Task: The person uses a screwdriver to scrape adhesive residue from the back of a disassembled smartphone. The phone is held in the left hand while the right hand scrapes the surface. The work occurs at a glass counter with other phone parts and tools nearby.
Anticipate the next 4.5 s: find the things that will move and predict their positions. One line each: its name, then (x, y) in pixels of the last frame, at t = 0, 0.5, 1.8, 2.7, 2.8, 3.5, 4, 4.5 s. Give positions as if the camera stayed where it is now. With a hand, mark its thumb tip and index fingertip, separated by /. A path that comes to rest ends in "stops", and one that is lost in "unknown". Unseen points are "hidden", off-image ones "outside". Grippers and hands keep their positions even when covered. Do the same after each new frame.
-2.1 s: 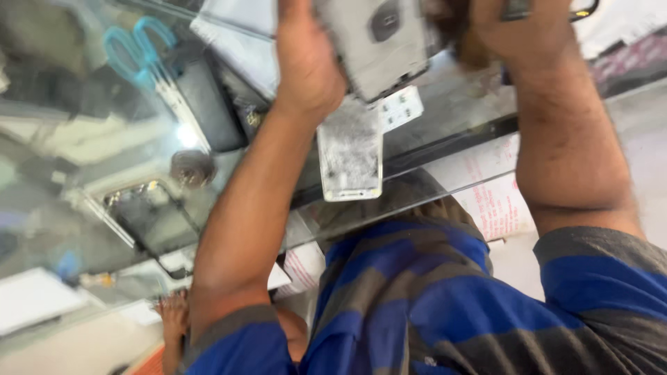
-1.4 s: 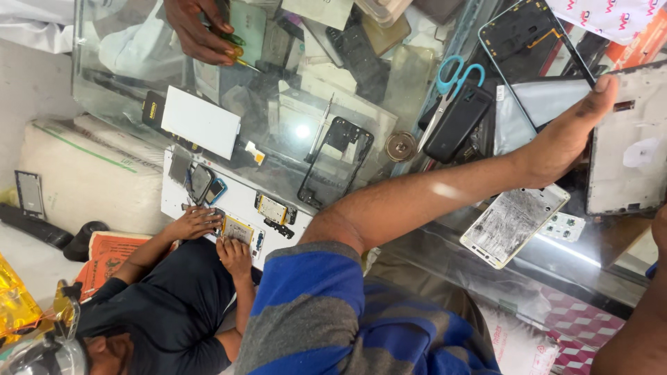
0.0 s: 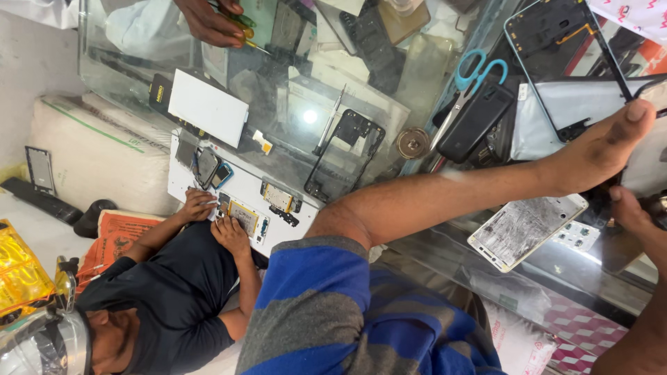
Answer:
gray smartphone chassis: (648, 148) hidden outside outside outside outside stops
left hand: (640, 118)/(642, 145) (666, 131)/outside outside outside outside outside stops
right hand: (583, 178)/(577, 180) (624, 192)/(660, 164) outside outside outside outside outside outside

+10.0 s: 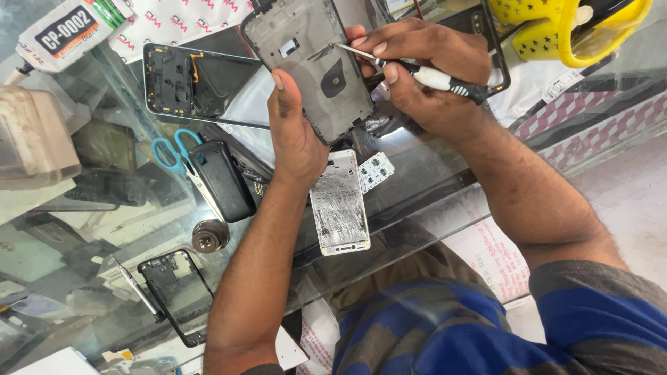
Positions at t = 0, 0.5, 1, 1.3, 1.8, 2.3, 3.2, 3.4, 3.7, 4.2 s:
black and white screwdriver: (418, 73) (416, 75) (415, 74) (418, 73) (417, 73) (414, 76) (405, 90) (397, 97) (396, 97) (401, 91)
right hand: (383, 62)/(383, 52) (382, 64)/(382, 52) (381, 62)/(381, 53) (382, 64)/(383, 54) (381, 65)/(381, 53) (380, 65)/(380, 55) (370, 82)/(372, 72) (367, 87)/(366, 76) (364, 85)/(366, 78) (369, 78)/(371, 70)

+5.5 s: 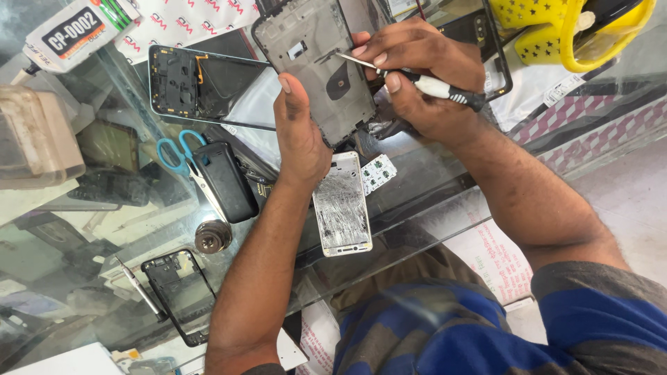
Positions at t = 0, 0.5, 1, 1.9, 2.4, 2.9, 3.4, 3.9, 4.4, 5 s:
gray smartphone chassis: (315, 67) (321, 68) (321, 70) (336, 75) (334, 85) (333, 85) (338, 83) (335, 87) stops
black and white screwdriver: (418, 80) (411, 86) (411, 86) (422, 78) (419, 87) (414, 93) (423, 90) (417, 95) (412, 98) (410, 97)
left hand: (281, 85)/(339, 52) (285, 87)/(333, 68) (285, 87)/(336, 76) (286, 104)/(317, 45) (252, 99)/(322, 49) (265, 94)/(321, 54) (282, 93)/(314, 54) (281, 95)/(313, 57) (281, 92)/(310, 65) (277, 89)/(311, 62)
right hand: (380, 74)/(379, 65) (376, 77)/(376, 69) (375, 77)/(377, 69) (388, 74)/(387, 62) (372, 84)/(384, 72) (372, 85)/(385, 75) (375, 81)/(387, 74) (372, 86)/(383, 79) (369, 88)/(380, 83) (364, 91)/(375, 85)

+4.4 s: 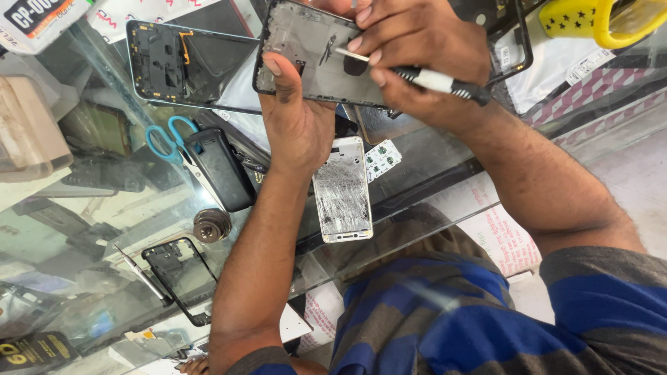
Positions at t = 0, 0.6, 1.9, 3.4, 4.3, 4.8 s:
left hand: (271, 69)/(303, 35) (265, 66)/(304, 33) (265, 70)/(304, 9) (261, 69)/outside (254, 63)/(322, 31) (256, 65)/(316, 28)

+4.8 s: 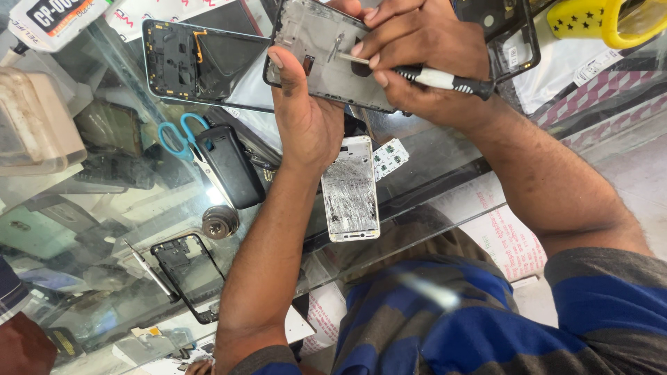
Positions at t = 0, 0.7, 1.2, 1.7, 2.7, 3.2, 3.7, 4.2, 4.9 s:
gray smartphone chassis: (337, 57) (339, 56) (340, 56) (337, 63) (336, 63) (337, 65) (338, 67) (348, 87) (341, 82)
black and white screwdriver: (421, 75) (423, 75) (420, 79) (416, 74) (413, 84) (426, 74) (420, 87) (467, 2) (424, 32)
left hand: (268, 60)/(327, 25) (273, 61)/(323, 25) (273, 61)/(322, 25) (263, 61)/(318, 22) (266, 67)/(314, 5) unknown
right hand: (369, 70)/(380, 62) (371, 70)/(380, 62) (371, 69)/(381, 62) (371, 67)/(378, 60) (368, 80)/(379, 69) (372, 73)/(383, 64) (371, 81)/(384, 69) (431, 29)/outside (359, 112)/(375, 38)

